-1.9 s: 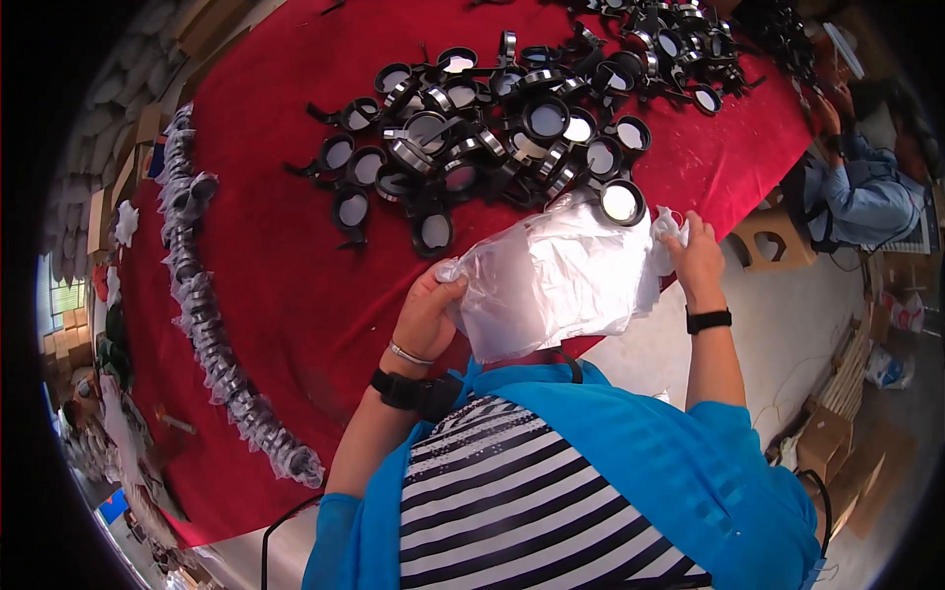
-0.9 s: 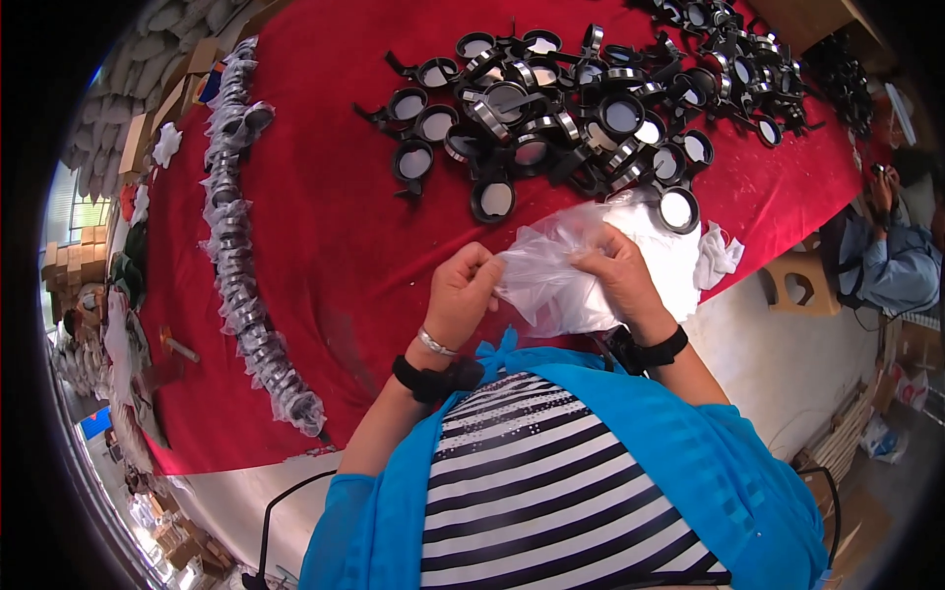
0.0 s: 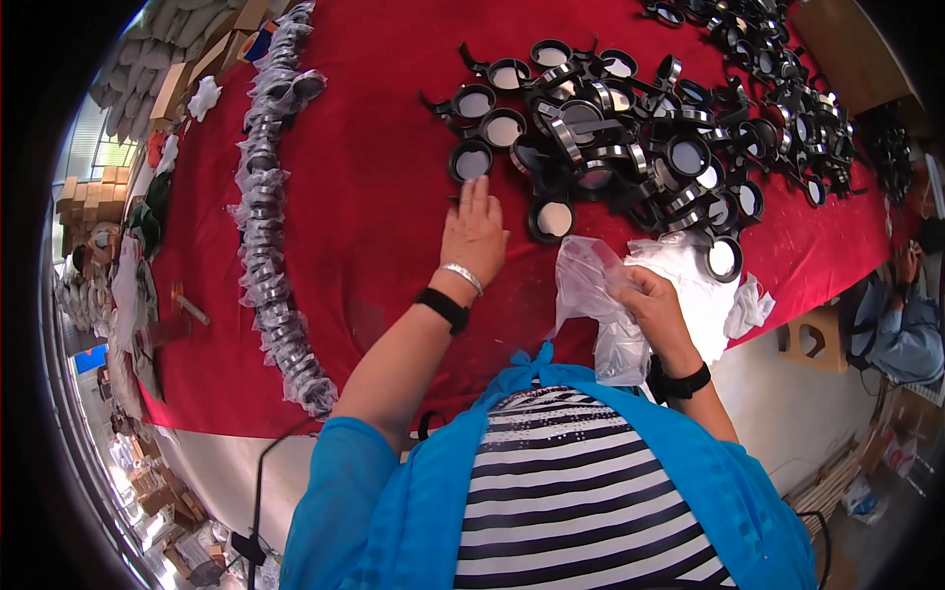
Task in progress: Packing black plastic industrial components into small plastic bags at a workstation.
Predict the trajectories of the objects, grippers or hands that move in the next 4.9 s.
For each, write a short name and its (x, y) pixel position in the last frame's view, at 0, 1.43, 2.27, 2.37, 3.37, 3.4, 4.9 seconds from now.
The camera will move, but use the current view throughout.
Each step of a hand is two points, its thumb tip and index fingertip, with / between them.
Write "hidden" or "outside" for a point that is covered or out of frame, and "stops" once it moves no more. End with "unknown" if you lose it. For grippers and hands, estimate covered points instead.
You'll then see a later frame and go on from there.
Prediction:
black round component with metal band: (471, 162) (532, 276) (530, 266) (538, 282) (508, 270) (505, 269) (308, 90)
small clear plastic bag: (586, 276) (529, 289) (528, 268) (533, 286) (495, 262) (492, 261) (308, 87)
small clear plastic bag: (620, 347) (572, 351) (585, 330) (585, 330) (585, 330) (585, 330) (562, 300)
left hand: (500, 226)/(492, 196) (516, 301)/(519, 278) (513, 288)/(512, 261) (520, 302)/(525, 270) (504, 288)/(497, 280) (503, 289)/(497, 283) (570, 296)/(572, 283)
right hand: (611, 292)/(605, 281) (570, 292)/(570, 286) (578, 288)/(575, 259) (577, 278)/(575, 250) (535, 288)/(536, 265) (535, 288)/(535, 264) (613, 231)/(581, 216)

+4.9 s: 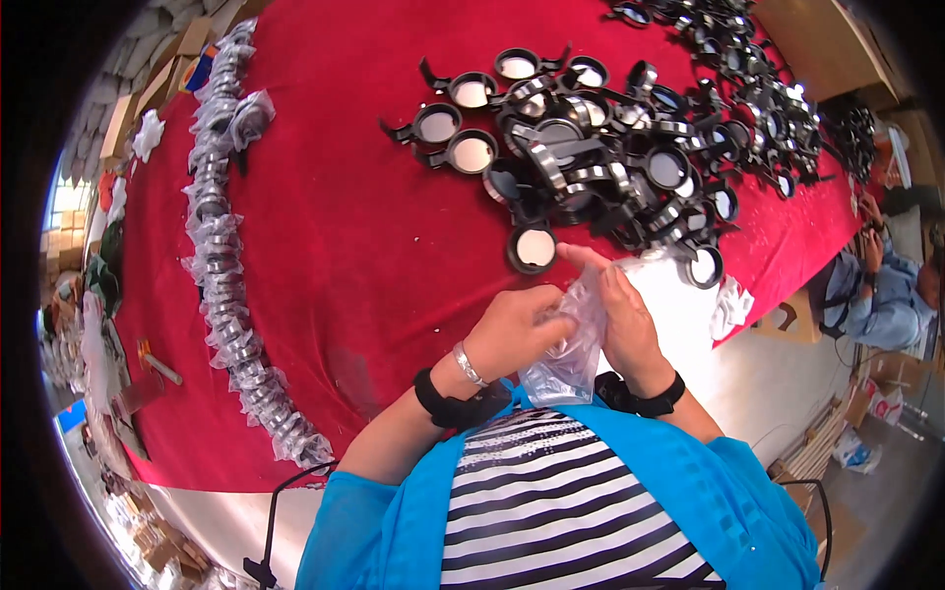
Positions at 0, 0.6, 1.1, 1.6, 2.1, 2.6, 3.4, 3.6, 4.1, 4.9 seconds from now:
black round component with metal band: (533, 248) (533, 248) (533, 248) (533, 248) (533, 248) (532, 244) (509, 275) (498, 261) (501, 296) (556, 341)
small clear plastic bag: (567, 347) (596, 360) (598, 346) (596, 353) (592, 349) (630, 294) (592, 314) (586, 324) (578, 320) (545, 320)
left hand: (568, 333)/(566, 317) (581, 313)/(571, 318) (561, 299)/(558, 306) (580, 326)/(562, 325) (558, 319)/(548, 326) (529, 284)/(533, 264) (494, 325)/(495, 281) (475, 293)/(468, 249) (480, 328)/(489, 289) (523, 365)/(530, 332)
right hand: (612, 267)/(573, 249) (594, 324)/(598, 330) (611, 309)/(594, 323) (596, 315)/(586, 321) (598, 322)/(590, 324) (652, 311)/(647, 296) (635, 299)/(620, 305) (626, 304)/(612, 312) (618, 293)/(607, 302) (586, 293)/(567, 297)

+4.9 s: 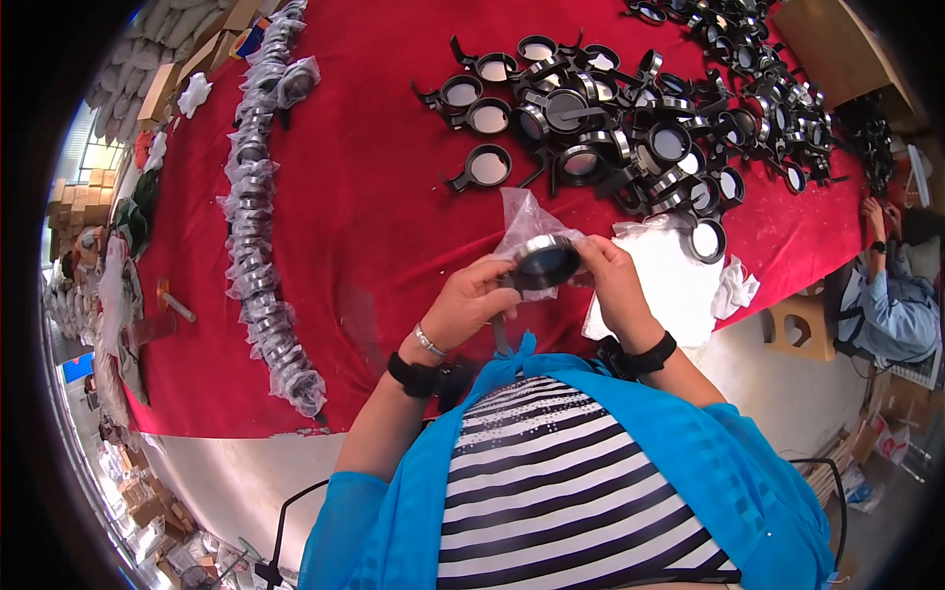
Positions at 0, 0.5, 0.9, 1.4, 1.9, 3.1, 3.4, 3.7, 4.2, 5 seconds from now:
black round component with metal band: (543, 263) (527, 231) (534, 254) (518, 242) (386, 184) (302, 90) stops
black round component with metal band: (487, 167) (487, 167) (487, 167) (487, 167) (487, 167) (487, 167) (487, 167) (486, 167) (483, 192) (480, 195)
small clear plastic bag: (532, 236) (511, 239) (528, 254) (504, 216) (385, 172) (303, 87) stops
small clear plastic bag: hidden hidden hidden hidden hidden hidden hidden hidden (632, 293) (608, 281)
left hand: (515, 300)/(526, 272) (506, 266)/(509, 241) (499, 281)/(507, 266) (511, 251)/(501, 213) (378, 201)/(380, 195) (530, 259)/(537, 211) (477, 240)/(473, 197) (481, 211)/(477, 170) (486, 225)/(486, 211) (608, 271)/(607, 267)
right hand: (582, 237)/(565, 243) (525, 338)/(516, 324) (563, 256)/(561, 232) (543, 255)/(545, 232) (527, 262)/(532, 245) (525, 239)/(529, 233) (708, 274)/(713, 285) (730, 298)/(731, 306) (662, 300)/(670, 300) (645, 302)/(645, 282)

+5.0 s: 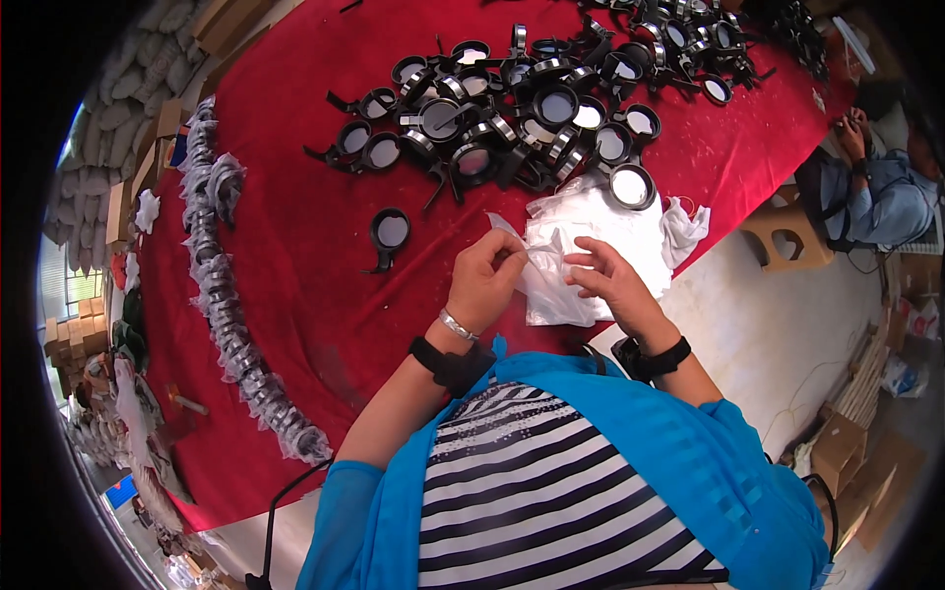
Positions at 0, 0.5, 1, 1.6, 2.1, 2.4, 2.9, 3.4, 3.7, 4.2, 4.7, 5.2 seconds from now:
black round component with metal band: (390, 230) (390, 230) (390, 230) (390, 230) (380, 232) (396, 254) (370, 267) (443, 256) (432, 258) (443, 248) (436, 251) (416, 256)
small clear plastic bag: (540, 265) (558, 274) (533, 252) (525, 228) (488, 248) (483, 242) (467, 250) (451, 245) (456, 270) (446, 265) (433, 268) (416, 268)
small clear plastic bag: hidden hidden hidden hidden hidden hidden hidden hidden hidden (517, 327) (534, 247) (505, 292)
left hand: (522, 258)/(521, 254) (548, 267)/(535, 267) (541, 263)/(535, 271) (482, 240)/(484, 257) (393, 266)/(371, 235) (376, 271)/(381, 253) (379, 292)/(373, 279) (444, 286)/(442, 261) (433, 290)/(427, 264) (449, 280)/(443, 259) (434, 278)/(435, 261) (437, 279)/(424, 252)
right hand: (574, 275)/(573, 254) (550, 255)/(548, 265) (538, 244)/(527, 259) (562, 213)/(555, 185) (529, 228)/(538, 230) (523, 224)/(538, 226) (507, 228)/(524, 229) (489, 253)/(511, 256) (497, 258)/(510, 260) (470, 316)/(470, 315) (495, 216)/(495, 198) (476, 254)/(473, 238)

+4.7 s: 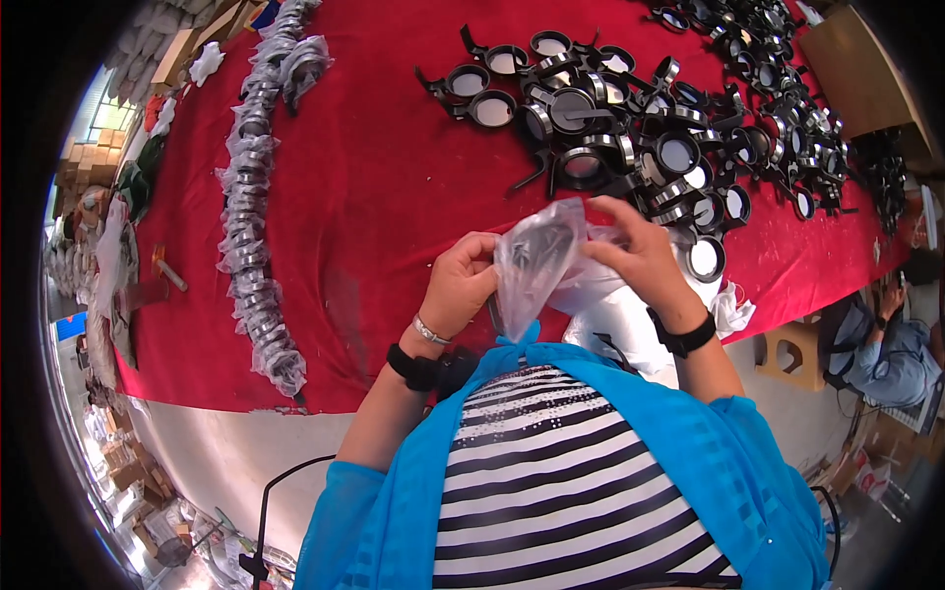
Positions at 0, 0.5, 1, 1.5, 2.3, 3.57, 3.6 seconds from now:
black round component with metal band: (542, 246) (530, 250) (368, 155) (316, 81) stops
small clear plastic bag: (534, 263) (522, 260) (377, 156) (320, 80) (312, 79) stops
small clear plastic bag: (594, 268) (545, 296) (545, 296) (559, 326) (538, 298) (561, 285) (564, 281)
left hand: (505, 263)/(511, 245) (506, 264)/(503, 231) (349, 161)/(353, 160) (312, 97)/(302, 100) (522, 262)/(525, 254) (515, 252)/(502, 261) (513, 246)/(500, 256)
right hand: (596, 233)/(599, 214) (555, 258)/(557, 240) (536, 255)/(542, 233) (565, 269)/(565, 264) (563, 270)/(559, 273) (613, 246)/(603, 249) (618, 250)/(607, 253)

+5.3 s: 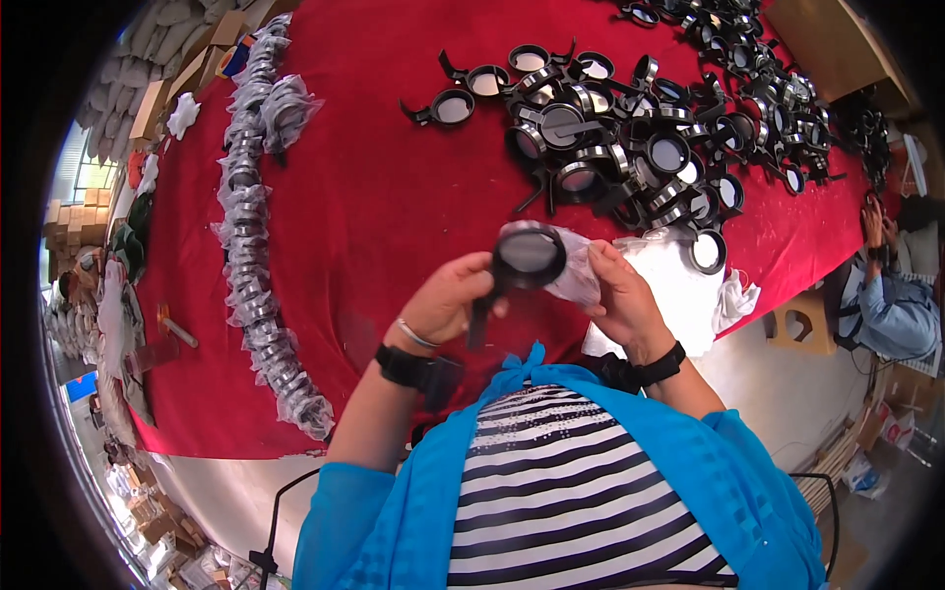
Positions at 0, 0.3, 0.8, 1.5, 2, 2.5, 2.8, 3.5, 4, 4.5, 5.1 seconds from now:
black round component with metal band: (529, 255) (550, 265) (518, 268) (494, 273) (286, 140) (293, 123) stops
small clear plastic bag: (569, 265) (545, 251) (526, 273) (477, 254) (286, 134) (294, 119) stops
small clear plastic bag: hidden hidden hidden hidden hidden hidden hidden (638, 307) (637, 306) (637, 318) (619, 298)
left hand: (487, 272)/(509, 262) (523, 292)/(532, 280) (506, 277)/(518, 263) (488, 280)/(489, 257) (283, 156)/(285, 158) (275, 155)/(262, 149) (335, 206)/(334, 195) (461, 289)/(466, 275) (548, 298)/(554, 281) (629, 307)/(625, 301) (625, 304)/(618, 303)
right hand: (598, 249)/(589, 252) (592, 259)/(583, 263) (582, 269)/(587, 232) (522, 287)/(522, 262) (552, 284)/(551, 274) (604, 284)/(604, 283) (695, 308)/(701, 315) (734, 289)/(744, 294) (665, 314)/(668, 311) (660, 327)/(675, 296) (639, 293)/(637, 313)

